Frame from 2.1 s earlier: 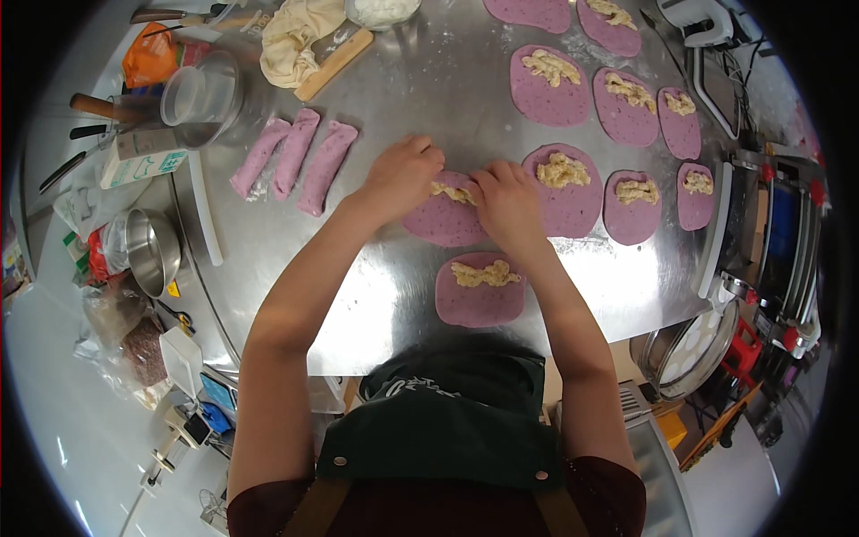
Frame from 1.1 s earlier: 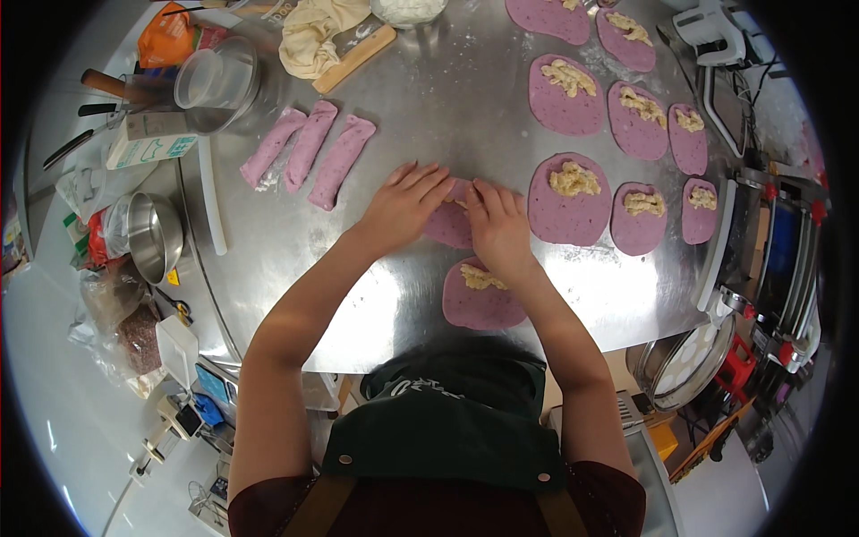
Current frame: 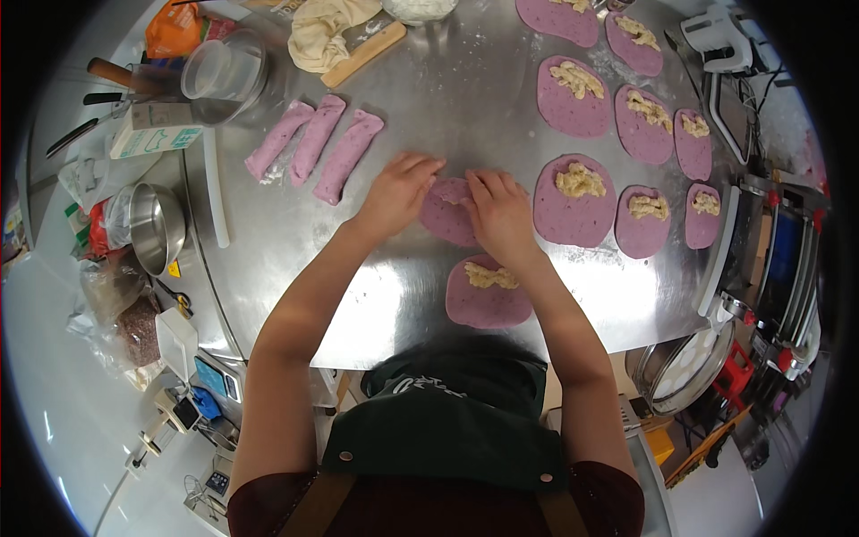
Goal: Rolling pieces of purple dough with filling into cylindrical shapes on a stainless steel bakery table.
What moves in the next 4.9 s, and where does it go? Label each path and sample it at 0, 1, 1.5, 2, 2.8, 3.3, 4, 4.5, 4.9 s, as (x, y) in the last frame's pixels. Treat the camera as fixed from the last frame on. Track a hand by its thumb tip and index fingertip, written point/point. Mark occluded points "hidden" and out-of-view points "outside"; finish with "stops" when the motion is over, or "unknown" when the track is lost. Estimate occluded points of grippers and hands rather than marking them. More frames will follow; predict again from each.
purple dough piece with filling: (455, 212) (460, 212) (480, 217) (480, 216) (470, 219) (468, 215) (463, 218) (467, 220) (479, 223)
left hand: (432, 181)/(441, 163) (435, 191)/(437, 176) (468, 205)/(480, 183) (469, 200)/(480, 184) (456, 223)/(464, 186) (451, 200)/(459, 183) (440, 212)/(457, 187) (451, 208)/(465, 187) (470, 217)/(485, 189)
right hand: (470, 201)/(470, 175) (469, 208)/(466, 185) (508, 209)/(505, 192) (496, 203)/(497, 182) (479, 222)/(482, 191) (482, 206)/(482, 188) (472, 225)/(473, 193) (476, 218)/(475, 189) (501, 223)/(501, 196)

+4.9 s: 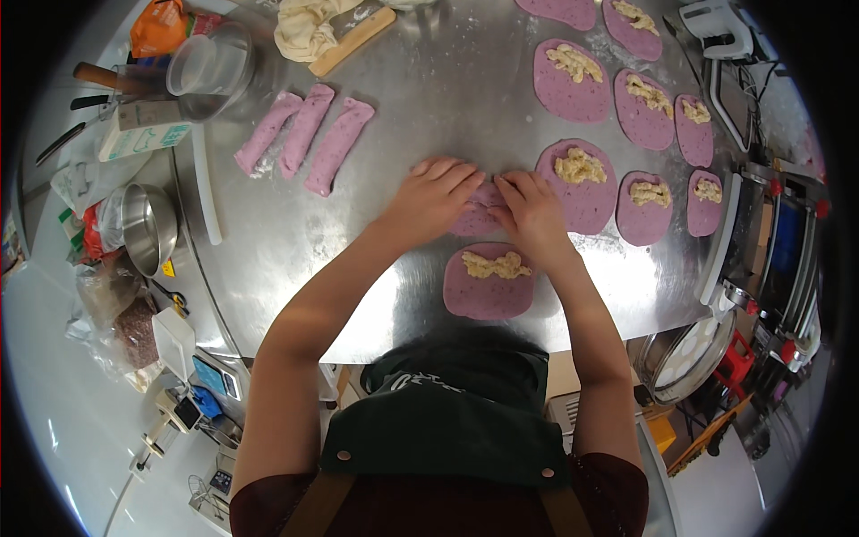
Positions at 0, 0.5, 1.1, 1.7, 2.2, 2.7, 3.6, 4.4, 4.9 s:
purple dough piece with filling: (475, 211) (480, 212) (463, 207) (462, 207) stops
left hand: (466, 206)/(481, 176) (477, 203)/(491, 181) (439, 198)/(451, 168) (437, 200)/(448, 164) (442, 193)/(453, 167) (436, 198)/(453, 170) (450, 220)/(457, 182) (440, 208)/(447, 174) (434, 208)/(441, 173)
right hand: (497, 211)/(497, 183) (502, 211)/(500, 184) (481, 209)/(486, 182) (478, 224)/(495, 165) (470, 210)/(475, 170) (462, 207)/(469, 170) (464, 221)/(469, 184) (478, 218)/(477, 183) (479, 217)/(477, 186)

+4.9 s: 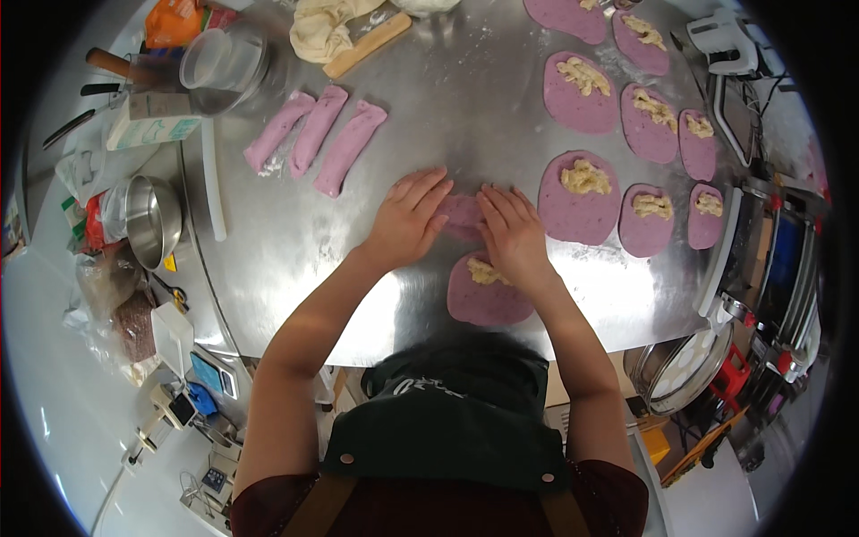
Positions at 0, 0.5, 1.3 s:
left hand: (440, 217)/(448, 183) (412, 227)/(404, 192) (436, 238)/(410, 196)
right hand: (483, 227)/(483, 196) (518, 149)/(524, 147) (387, 68)/(380, 61)

